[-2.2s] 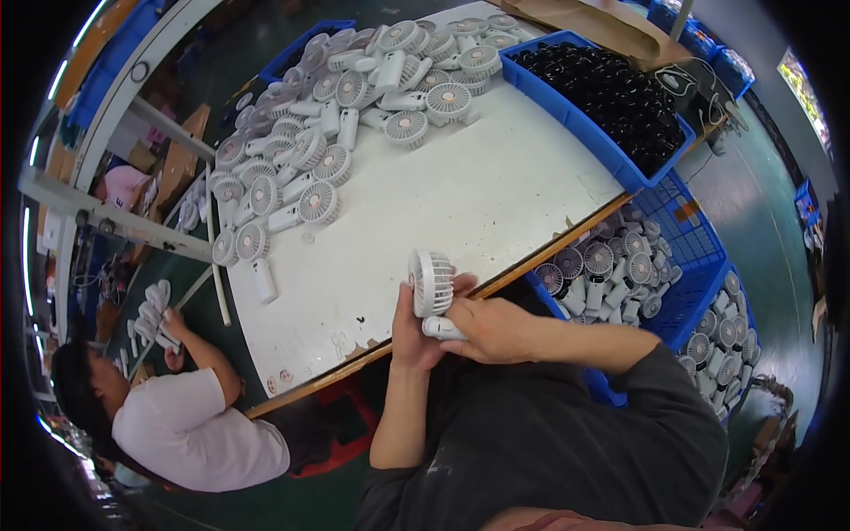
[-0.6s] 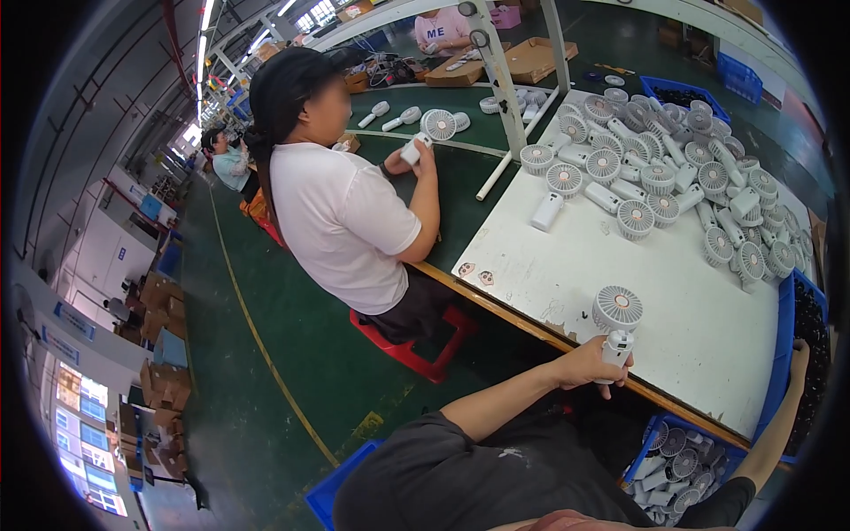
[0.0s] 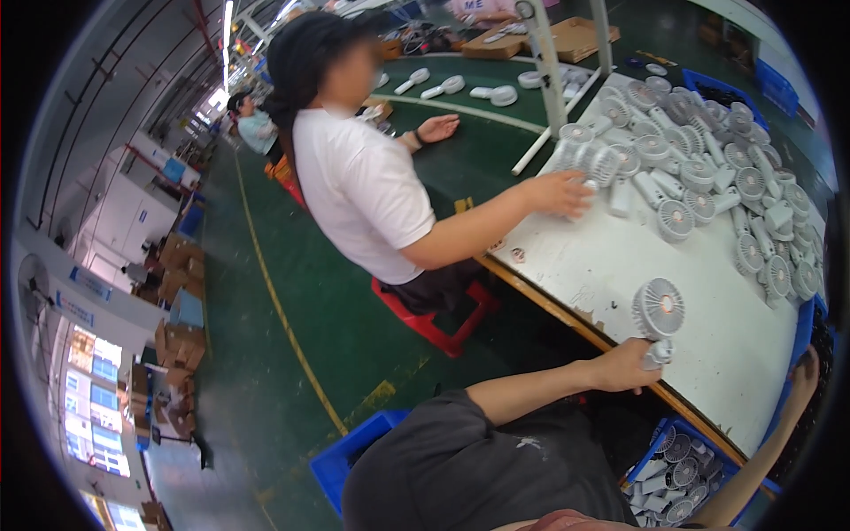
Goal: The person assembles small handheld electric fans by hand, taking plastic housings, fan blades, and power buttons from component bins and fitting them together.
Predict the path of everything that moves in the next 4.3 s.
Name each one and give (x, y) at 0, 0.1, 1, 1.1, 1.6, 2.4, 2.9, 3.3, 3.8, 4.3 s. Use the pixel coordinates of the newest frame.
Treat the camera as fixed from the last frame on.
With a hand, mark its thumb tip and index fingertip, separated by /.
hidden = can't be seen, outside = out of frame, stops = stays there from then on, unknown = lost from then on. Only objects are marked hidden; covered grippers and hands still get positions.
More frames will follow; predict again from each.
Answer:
white handheld fan: (657, 321) (667, 326) (674, 362) (672, 356) (657, 354) (705, 453) (699, 493) hidden hidden hidden
white handheld fan: (601, 181) (601, 181) (601, 181) (601, 181) (601, 181) (601, 181) (614, 229) (653, 348) (685, 364) (672, 334)
small black plastic cover: hidden (754, 363) (712, 358) (706, 357) (669, 351) (692, 464) hidden hidden hidden hidden
left hand: (651, 370)/(653, 357) (666, 375)/(670, 355) (661, 379)/(670, 364) (662, 378)/(671, 361) (670, 359)/(670, 387) (666, 319)/(662, 254) (607, 250)/(608, 209) (646, 351)/(653, 323) (673, 370)/(690, 383) (651, 383)/(665, 372)
right hand: (793, 342)/(796, 325) (753, 356)/(755, 346) (683, 368)/(671, 378) (680, 371)/(672, 380) (680, 369)/(680, 346) (672, 451)/(692, 436) (681, 494)/(689, 501) (648, 426)/(663, 408) (652, 402)/(666, 391) (798, 404)/(799, 398)

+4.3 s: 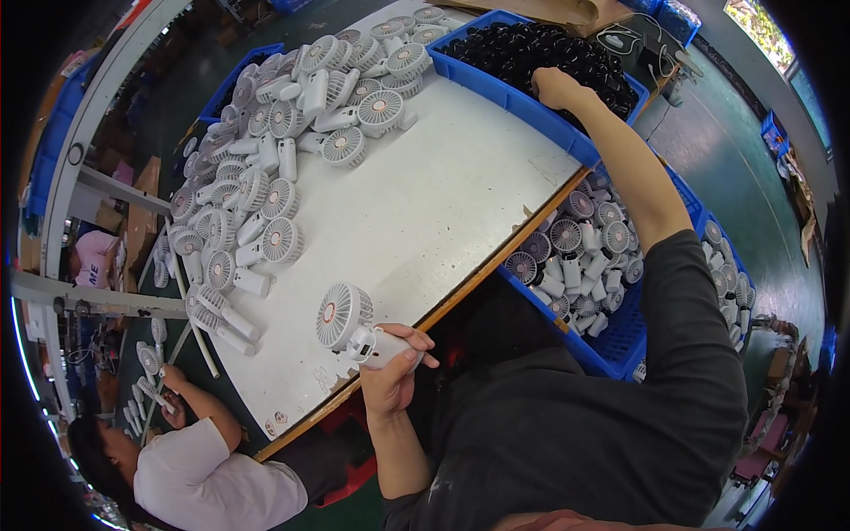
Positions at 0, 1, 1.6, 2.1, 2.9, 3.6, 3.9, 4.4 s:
white handheld fan: (357, 329) (369, 330) (387, 335) (387, 326) (593, 226) hidden hidden hidden
white handheld fan: (270, 246) (270, 246) (270, 246) (270, 246) (273, 240) (432, 298) (415, 332) (390, 313)
left hand: (413, 353)/(407, 330) (409, 334)/(407, 317) (415, 347)/(428, 330) (370, 330)/(400, 298) (310, 243)/(261, 231) (373, 315)/(394, 267) (373, 312)/(431, 288) (443, 354)/(434, 329)
right hand: (545, 93)/(539, 90) (408, 323)/(388, 312) (405, 334)/(384, 321) (415, 354)/(378, 323) (582, 255)/(589, 240) (475, 313)/(462, 280) (448, 375)/(445, 347) (544, 90)/(531, 88)

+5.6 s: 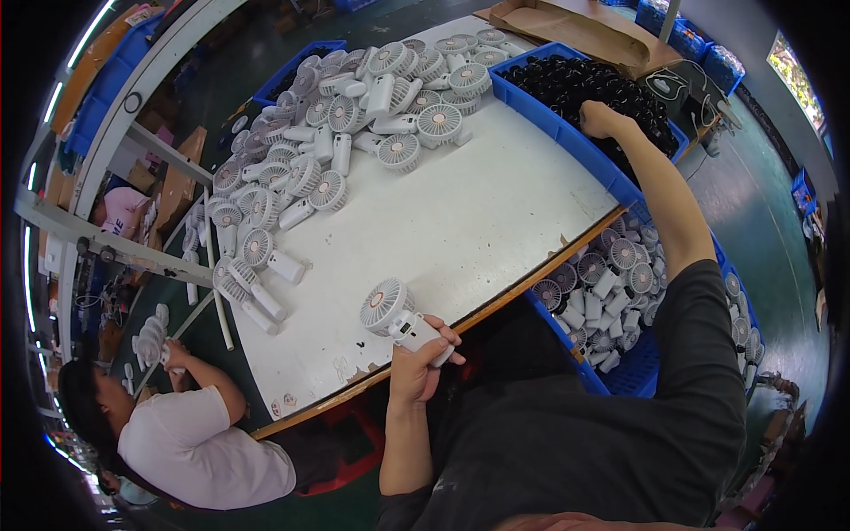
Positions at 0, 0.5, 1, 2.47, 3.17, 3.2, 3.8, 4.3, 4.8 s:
white handheld fan: (400, 319) (420, 316) (424, 323) hidden hidden hidden hidden hidden hidden
white handheld fan: hidden hidden hidden (452, 295) (438, 296) (430, 302) (410, 315) (404, 311) (405, 307)
small black plastic cover: hidden (478, 237) (439, 331) hidden hidden hidden hidden hidden hidden
left hand: (445, 340)/(439, 324) (472, 336)/(473, 322) (417, 328)/(470, 310) (468, 326)/(422, 295) (481, 341)/(479, 310) (477, 345)/(474, 316) (465, 344)/(461, 325) (462, 336)/(455, 317) (465, 325)/(458, 304)
right hand: (589, 127)/(587, 124) (499, 238)/(492, 225) (461, 347)/(435, 321) (473, 361)/(465, 325) (569, 130)/(563, 122) (574, 125)/(568, 117) (574, 99)/(577, 98) (577, 94)/(578, 100) (538, 184)/(533, 179)

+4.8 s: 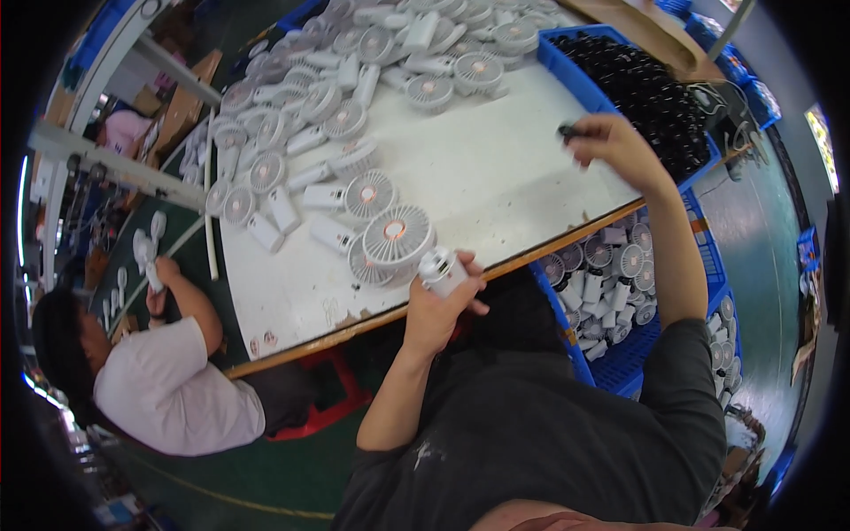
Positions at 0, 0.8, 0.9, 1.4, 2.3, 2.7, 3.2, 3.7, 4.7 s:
white handheld fan: (414, 251) (427, 264) (436, 268) (439, 267) (633, 228) hidden hidden hidden hidden
white handheld fan: (356, 251) (356, 251) (356, 251) (356, 251) (380, 248) (439, 275) (471, 280) (425, 261) (394, 262)
small black plastic cover: (568, 133) (452, 267) (443, 272) (450, 285) hidden hidden hidden hidden hidden
left hand: (476, 281)/(471, 258) (479, 302)/(479, 285) (484, 310)/(485, 293) (431, 272)/(474, 256) (352, 266)/(346, 237) (445, 307)/(423, 265) (420, 258)/(485, 256) (456, 318)/(451, 296) (453, 279)/(446, 257)
right hand: (577, 151)/(571, 145) (473, 283)/(464, 259) (468, 284)/(451, 259) (470, 311)/(449, 269) (628, 246)/(637, 239) (502, 319)/(497, 286) (460, 335)/(472, 305) (627, 118)/(622, 115) (471, 287)/(457, 265)

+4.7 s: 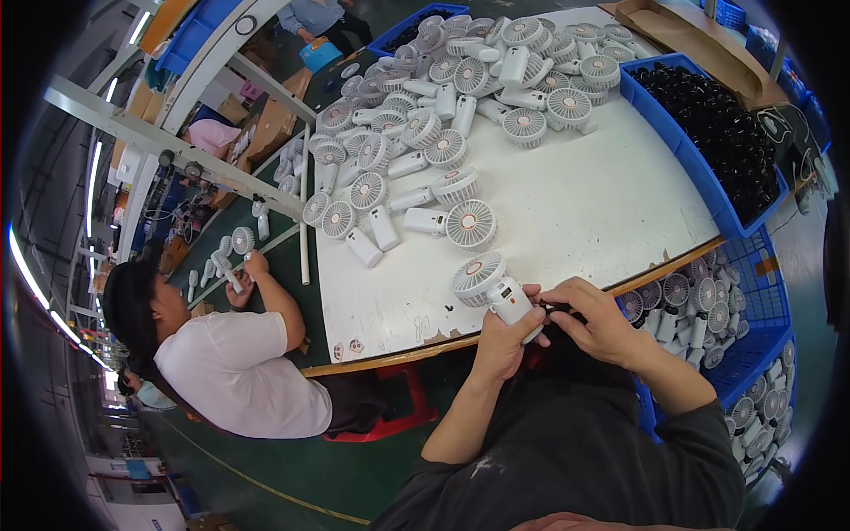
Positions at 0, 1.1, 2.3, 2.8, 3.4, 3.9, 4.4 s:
white handheld fan: (491, 289) (510, 295) (708, 306) (706, 308) (709, 308) (724, 287) hidden
white handheld fan: (456, 223) (456, 223) (456, 223) (455, 223) (456, 225) (452, 232) (537, 304)
left hand: (541, 310)/(536, 288) (533, 319)/(548, 302) (475, 284)/(468, 255) (441, 257)/(435, 221) (448, 244)/(437, 221) (450, 256)/(433, 223) (554, 323)/(540, 290)
right hand: (556, 318)/(546, 297) (533, 347)/(536, 297) (700, 309)/(692, 298) (691, 329)/(692, 333) (696, 328)/(697, 327) (711, 299)/(717, 297) (603, 336)/(601, 311)

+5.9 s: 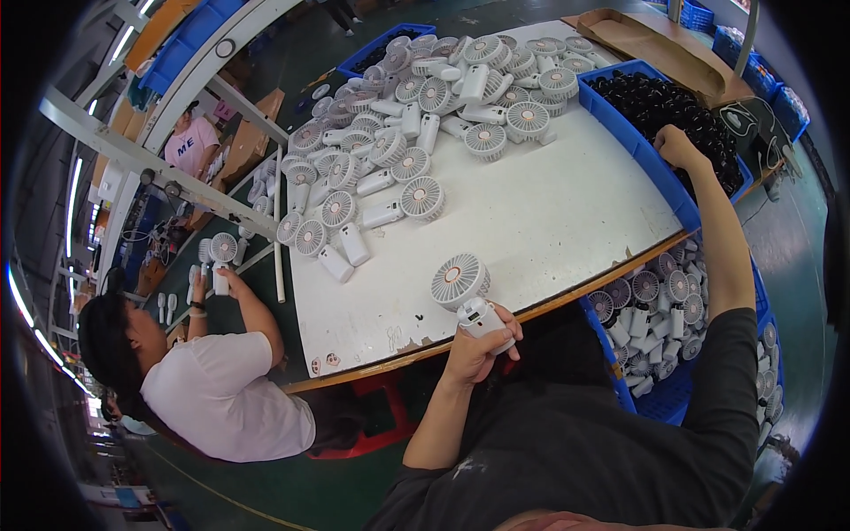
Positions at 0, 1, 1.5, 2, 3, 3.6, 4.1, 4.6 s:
white handheld fan: (467, 296) (447, 300) (486, 299) (485, 303) (680, 294) hidden hidden hidden
white handheld fan: (408, 203) (408, 203) (408, 203) (408, 203) (436, 215) (502, 309) (510, 278) (457, 287)
small black plastic cover: hidden (513, 302) (494, 299) (489, 314) hidden hidden hidden hidden
left hand: (511, 333)/(508, 320) (502, 305)/(490, 286) (519, 325)/(527, 317) (474, 303)/(512, 289) (466, 232)/(420, 199) (467, 295)/(483, 270) (535, 327)/(541, 295) (507, 325)/(506, 307)
right hand: (663, 152)/(660, 152) (518, 304)/(506, 292) (512, 309)/(500, 291) (506, 333)/(489, 297) (669, 311)/(684, 299) (529, 360)/(525, 329) (611, 199)/(605, 194) (669, 147)/(668, 145)

